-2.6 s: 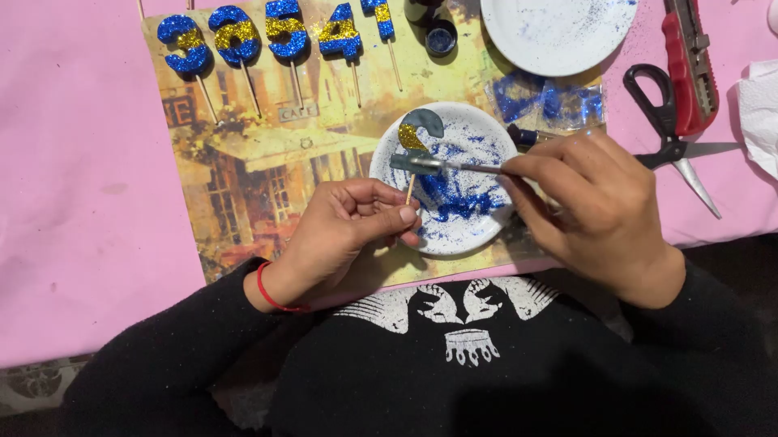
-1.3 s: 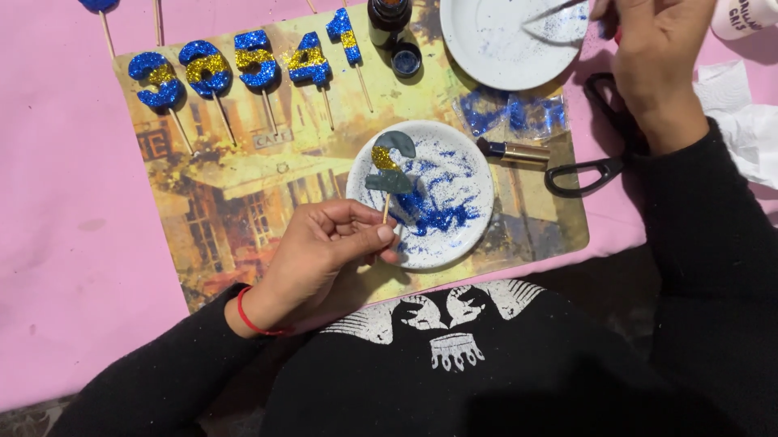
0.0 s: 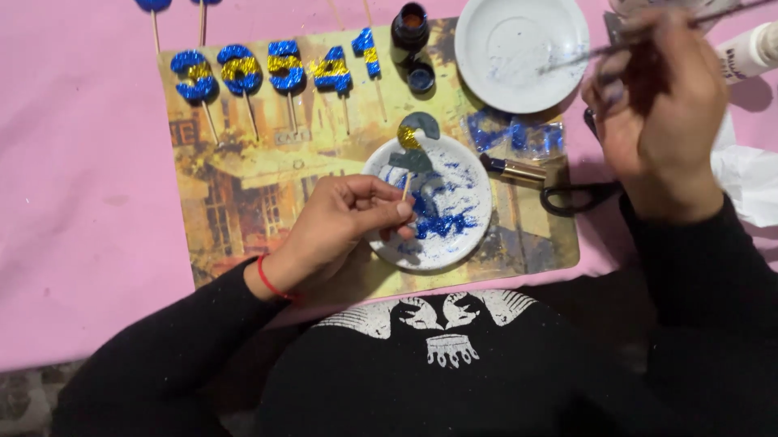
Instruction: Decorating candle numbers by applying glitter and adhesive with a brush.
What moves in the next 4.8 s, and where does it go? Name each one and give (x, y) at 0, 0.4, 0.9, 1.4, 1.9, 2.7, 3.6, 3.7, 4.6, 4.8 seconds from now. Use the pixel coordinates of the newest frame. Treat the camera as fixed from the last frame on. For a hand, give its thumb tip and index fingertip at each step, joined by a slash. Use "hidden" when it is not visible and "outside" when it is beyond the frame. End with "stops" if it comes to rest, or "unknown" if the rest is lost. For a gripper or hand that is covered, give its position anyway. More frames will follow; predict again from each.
long thin paintbrush: (650, 36) (540, 195) (524, 172) (527, 177) (525, 182) (538, 178) (549, 178) (554, 183) stops
right hand: (656, 12)/(629, 40) (509, 198)/(509, 184) (481, 188)/(477, 178) (477, 189)/(471, 180) (475, 193)/(471, 183) (483, 187)/(478, 176) (486, 182)/(484, 174) (490, 185)/(485, 180) stops

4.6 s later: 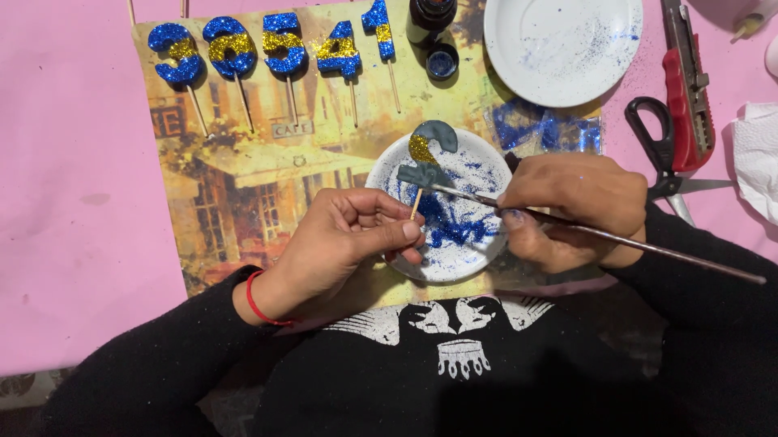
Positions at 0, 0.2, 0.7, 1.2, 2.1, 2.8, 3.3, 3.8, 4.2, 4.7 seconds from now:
number 2 candle on a stick: (425, 158) (426, 157) (425, 157) (424, 155) (426, 160) (426, 165) (419, 162) (410, 146) (414, 150) (419, 156)
long thin paintbrush: (596, 231) (599, 233) (599, 232) (608, 233) (712, 31) (636, 32) (534, 60) stops
left hand: (417, 234)/(417, 227) (417, 234)/(418, 227) (416, 234)/(416, 226) (415, 233)/(416, 225) (418, 231)/(419, 224) (416, 237)/(418, 229) (411, 233)/(413, 226) (407, 222)/(406, 215) (408, 224)/(409, 217) (411, 230)/(410, 223)
right hand: (501, 212)/(495, 204) (507, 213)/(501, 205) (509, 207)/(503, 202) (518, 208)/(513, 203) (641, 21)/(652, 22) (649, 10)/(673, 10) (658, 46)/(649, 64) (461, 244)/(421, 224) (451, 236)/(466, 212) (425, 235)/(443, 205)

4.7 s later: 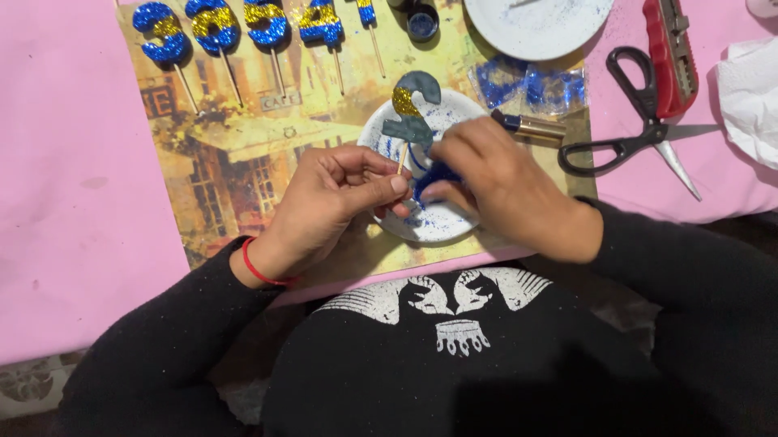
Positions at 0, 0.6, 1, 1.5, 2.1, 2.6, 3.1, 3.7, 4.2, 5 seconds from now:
number 2 candle on a stick: (410, 110) (415, 128) stops
left hand: (406, 187)/(405, 182) (411, 195)/(409, 184) (412, 197)/(408, 196) (411, 197)/(408, 196) (411, 195)/(404, 194) (413, 199)/(411, 188) (416, 200)/(413, 200) stops
right hand: (420, 194)/(437, 164) (446, 185)/(433, 181) (435, 152)/(427, 152) (413, 139)/(411, 141) (439, 197)/(429, 165) (427, 217)/(422, 208) (447, 159)/(442, 156) (434, 139)/(440, 147) (455, 199)/(444, 155) (453, 146)/(438, 148)

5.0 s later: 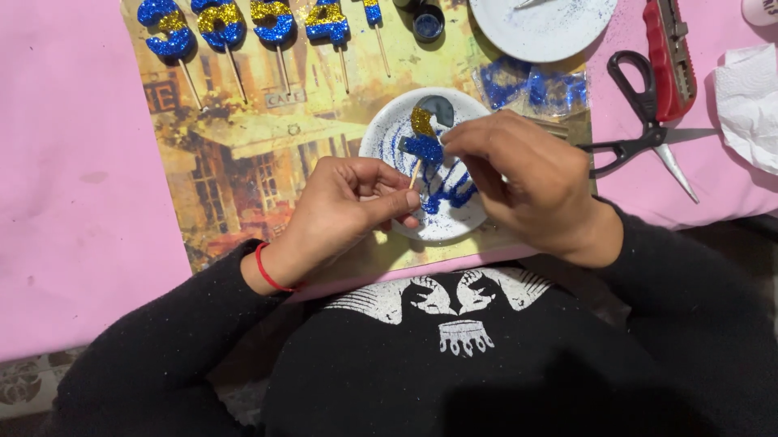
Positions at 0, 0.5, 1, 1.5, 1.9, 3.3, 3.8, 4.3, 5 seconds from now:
right hand: (462, 148)/(448, 150) (443, 134)/(443, 140) (440, 204)/(431, 169) (438, 222)/(432, 213) (451, 176)/(435, 180) (442, 157)/(440, 148) (469, 193)/(455, 198) (465, 195)/(451, 169) (445, 211)/(437, 200)

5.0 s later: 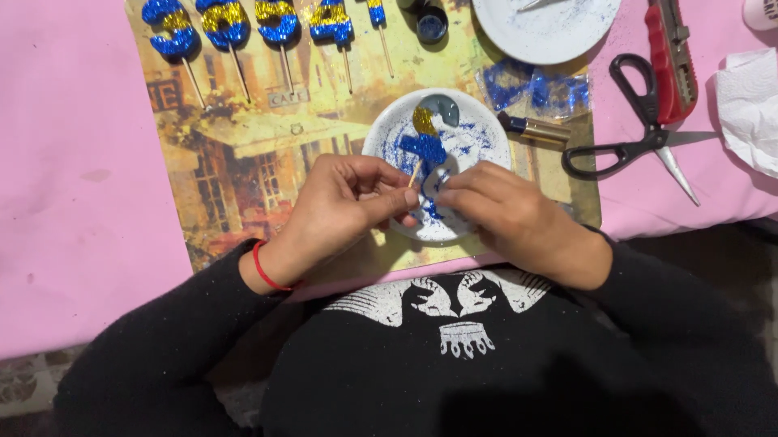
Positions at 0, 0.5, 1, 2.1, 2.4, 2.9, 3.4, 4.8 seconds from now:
number 2 candle on a stick: (427, 132) (419, 113) (420, 113) (423, 124) (434, 147) (435, 151) (428, 139) (433, 146)
left hand: (419, 196)/(417, 187) (414, 185)/(411, 179) (414, 180)/(411, 178) (416, 190)/(412, 190) (422, 207)/(418, 212) stops
right hand: (446, 207)/(438, 197) (463, 209)/(434, 187) (459, 192)/(463, 167) (453, 206)/(440, 192) (494, 140)/(473, 143) (465, 119)/(466, 123) (484, 160)/(477, 148) (484, 133)/(471, 142)

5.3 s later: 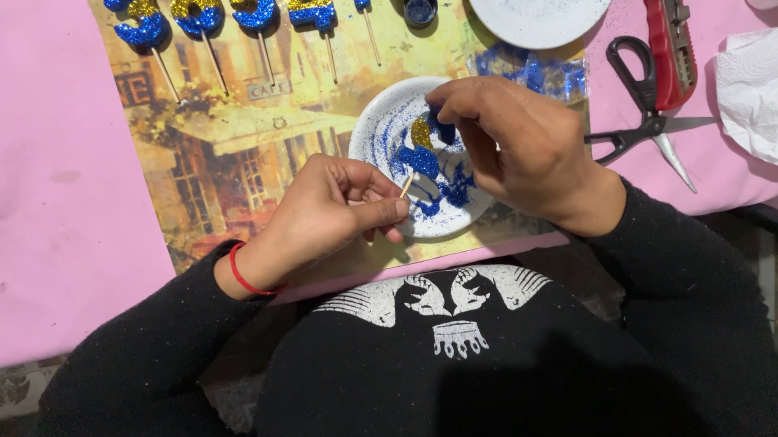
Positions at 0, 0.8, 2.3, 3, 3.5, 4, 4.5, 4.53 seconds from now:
left hand: (413, 208)/(407, 213) (406, 202)/(403, 205) (407, 195)/(401, 198) (409, 205)/(404, 205) (411, 207)/(403, 213) (410, 201)/(405, 207) stops
right hand: (458, 108)/(445, 113) (463, 224)/(436, 191) (433, 185)/(434, 146) (458, 168)/(446, 163) (486, 112)/(467, 114) (482, 161)/(473, 142) (447, 212)/(431, 199) (444, 209)/(433, 200)

